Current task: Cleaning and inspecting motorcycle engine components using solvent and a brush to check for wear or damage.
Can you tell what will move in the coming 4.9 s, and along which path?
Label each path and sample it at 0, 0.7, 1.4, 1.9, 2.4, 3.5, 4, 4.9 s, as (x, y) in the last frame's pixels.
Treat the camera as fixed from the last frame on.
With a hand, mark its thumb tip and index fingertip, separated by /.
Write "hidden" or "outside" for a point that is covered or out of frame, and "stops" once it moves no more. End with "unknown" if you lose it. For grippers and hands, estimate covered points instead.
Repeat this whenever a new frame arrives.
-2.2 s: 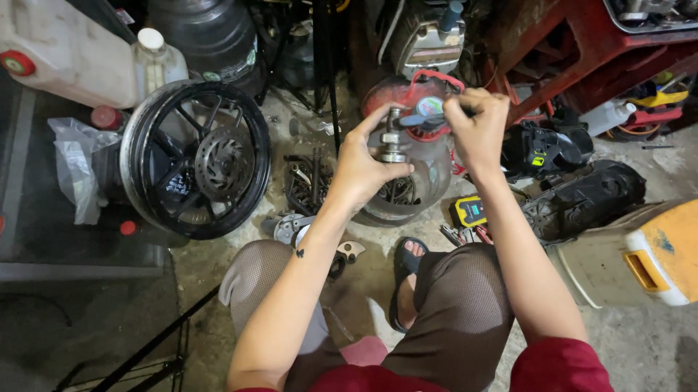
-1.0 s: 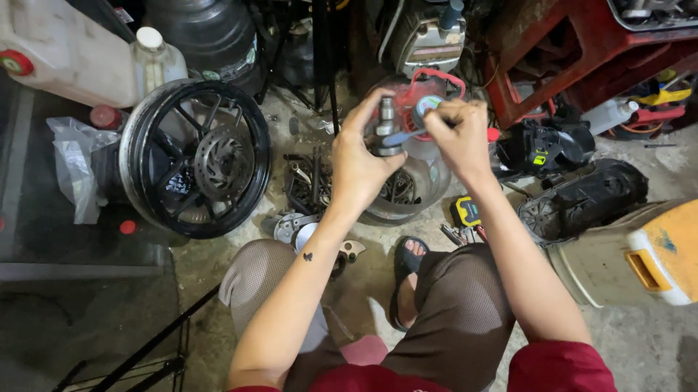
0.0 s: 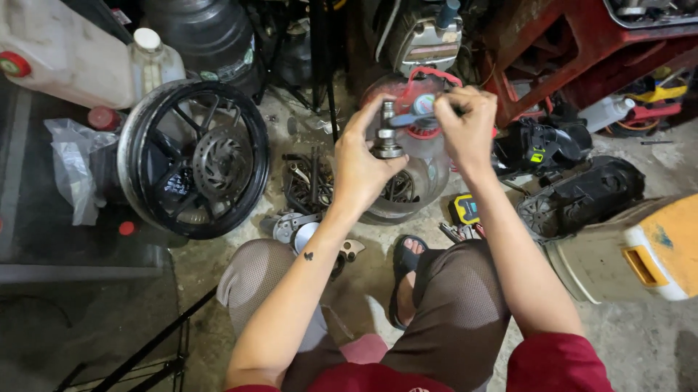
metal camshaft with bearing: (386, 130) (386, 128) (379, 127) (364, 129) (371, 127) (380, 122) stops
blue toothbrush: (428, 114) (433, 112) (446, 90) (403, 115) (413, 132) (435, 95) (422, 105) (421, 97)
left hand: (406, 159)/(390, 93) (405, 157)/(388, 89) (403, 154)/(382, 98) (399, 121)/(358, 108) (367, 111)/(359, 123) (385, 113)/(374, 102) (384, 112)/(372, 101) (388, 114)/(377, 103)
right hand: (437, 99)/(438, 123) (443, 100)/(443, 121) (473, 75)/(440, 114) (377, 158)/(380, 110) (380, 143)/(387, 104) (406, 120)/(409, 117) (395, 137)/(399, 108) (417, 100)/(414, 139)

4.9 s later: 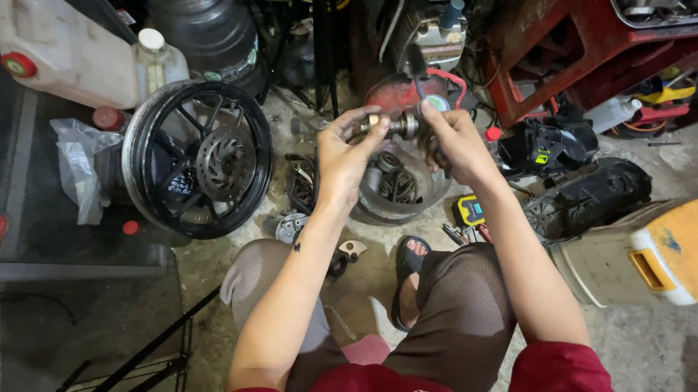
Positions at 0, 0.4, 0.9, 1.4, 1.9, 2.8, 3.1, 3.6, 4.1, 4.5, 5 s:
metal camshaft with bearing: (387, 125) (388, 128) (385, 128) (383, 126) (382, 124) (360, 116) (350, 132) (359, 158) stops
blue toothbrush: (424, 100) (415, 106) (425, 105) (425, 110) (433, 102) (399, 107) (408, 121) (414, 142) (436, 126) (429, 132) (423, 147)
left hand: (391, 118)/(380, 106) (395, 119)/(382, 106) (394, 119)/(381, 106) (389, 118)/(377, 107) (388, 118)/(376, 105) (344, 103)/(350, 105) (336, 106)/(342, 123) (359, 116)/(365, 145) (362, 122)/(366, 148) stops
right hand: (420, 103)/(416, 142) (412, 113)/(415, 152) (404, 120)/(412, 138) (396, 143)/(399, 116) (406, 134)/(410, 113) (406, 113)/(398, 122) (417, 113)/(407, 128) (419, 122)/(431, 144) (449, 104)/(460, 132) (443, 105)/(461, 134) (433, 117)/(449, 141)

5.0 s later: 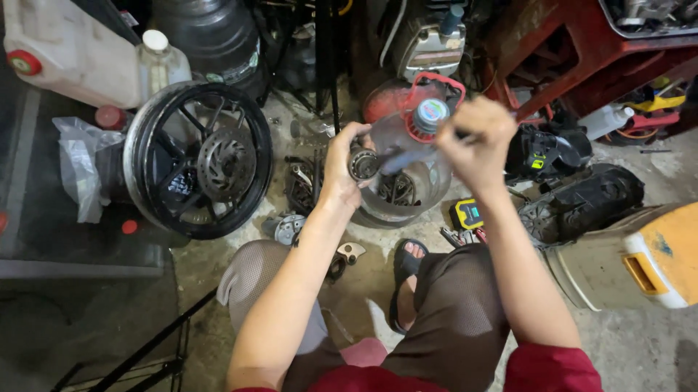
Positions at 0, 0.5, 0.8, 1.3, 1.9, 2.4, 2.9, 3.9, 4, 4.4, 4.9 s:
metal camshaft with bearing: (363, 163) (369, 162) (369, 167) (370, 165) (380, 171) (383, 170) (374, 168) (319, 222) stops
blue toothbrush: (428, 148) (418, 162) (447, 133) (432, 149) (419, 158) (434, 133) (447, 127) (425, 136) (428, 138) (451, 118) (460, 95)
left hand: (368, 126)/(372, 151) (374, 125)/(374, 145) (376, 127)/(376, 151) (376, 128)/(379, 151) (384, 128)/(386, 152) (385, 132)/(389, 155) (375, 126)/(377, 150) (351, 220)/(352, 219) (350, 226)/(355, 226) (360, 241)/(350, 234) (341, 235)/(343, 235)
right hand: (438, 119)/(454, 143) (431, 128)/(447, 150) (460, 106)/(475, 135) (445, 117)/(458, 140) (424, 123)/(438, 143) (446, 106)/(456, 125) (458, 100)/(463, 125) (443, 116)/(459, 131) (444, 115)/(464, 140) (472, 97)/(479, 135) (443, 107)/(459, 86)

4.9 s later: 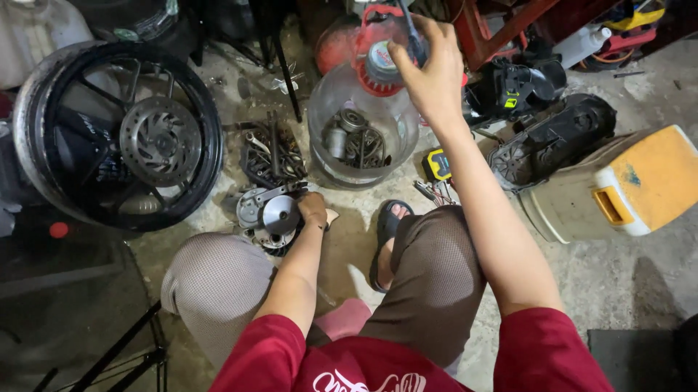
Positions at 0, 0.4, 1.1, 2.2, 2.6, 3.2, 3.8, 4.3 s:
blue toothbrush: (412, 27) (381, 46) (355, 141) (353, 137) (353, 133) (356, 120) (365, 97) (373, 68)
clear cut-open plastic jug with red handle: (364, 112) (365, 114) (355, 153) (352, 139) (356, 134) (358, 127) (363, 123) (374, 127)
left hand: (311, 199)/(313, 198) (342, 177)/(326, 158) (364, 235)/(361, 207) (400, 162)/(389, 160) (379, 191)/(371, 184) (373, 195)/(369, 179) (394, 145)/(394, 126) (374, 176)/(386, 156)
right hand: (393, 46)/(410, 16) (375, 56)/(385, 44) (355, 182)/(369, 125) (359, 176)/(369, 118) (361, 171)/(370, 119) (363, 160)/(374, 107) (364, 128)/(381, 90) (370, 92)/(391, 54)

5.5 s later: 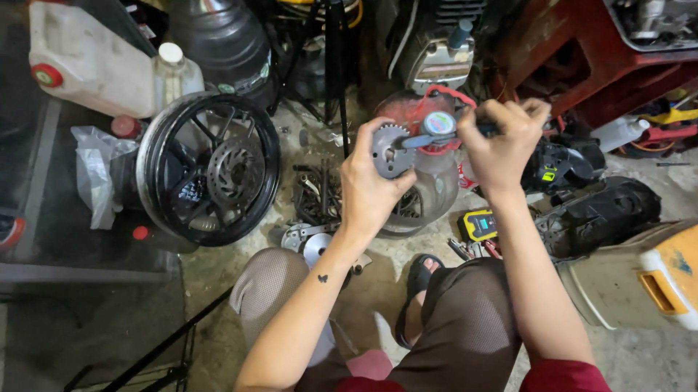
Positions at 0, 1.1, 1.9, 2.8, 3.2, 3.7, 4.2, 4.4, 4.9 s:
blue toothbrush: (449, 134) (450, 145) (438, 145) (421, 160) (400, 167) (397, 164) (429, 147) (411, 175) (427, 182)
round toothed metal sprocket: (393, 150) (408, 166) (376, 170) (375, 185) (363, 185) (361, 185) (381, 188) (381, 191) (390, 192)
left hand: (411, 172)/(392, 119) (418, 184)/(407, 134) (356, 129)/(414, 141) (342, 133)/(414, 165) (318, 132)/(339, 136) (302, 133)/(398, 161) (345, 132)/(419, 176) (349, 128)/(360, 138) (361, 129)/(403, 152)
right hand: (466, 116)/(475, 125) (476, 122)/(484, 134) (452, 124)/(460, 135) (442, 135)/(447, 151) (408, 135)/(424, 147) (399, 135)/(416, 148) (450, 120)/(452, 135) (411, 147)/(429, 164) (434, 153)/(452, 166)

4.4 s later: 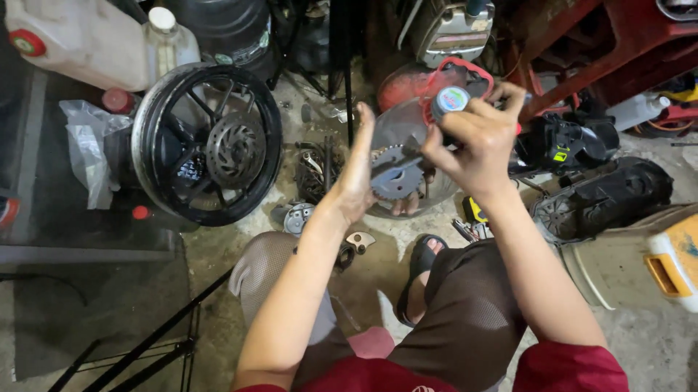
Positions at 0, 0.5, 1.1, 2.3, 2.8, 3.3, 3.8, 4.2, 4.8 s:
blue toothbrush: (428, 155) (443, 162) (444, 162) (438, 157) (431, 164) (442, 161) (457, 166) (458, 174) (431, 199)
round toothed metal sprocket: (396, 172) (405, 173) (395, 172) (389, 166) (393, 171) (399, 183) (407, 209) (415, 217) (411, 210)
left hand: (365, 102)/(373, 113) (379, 104)/(419, 129) (418, 135)/(419, 153) (402, 104)/(411, 131) (382, 97)/(415, 125) (364, 105)/(384, 115) (406, 124)/(409, 126) (419, 126)/(417, 137) (410, 130)/(412, 136)
right hand: (428, 124)/(448, 142) (453, 130)/(471, 145) (455, 132)/(470, 143) (455, 125)/(468, 141) (440, 132)/(455, 146) (458, 126)/(472, 144) (465, 131)/(486, 146) (468, 139)/(485, 151) (422, 166)/(451, 177)

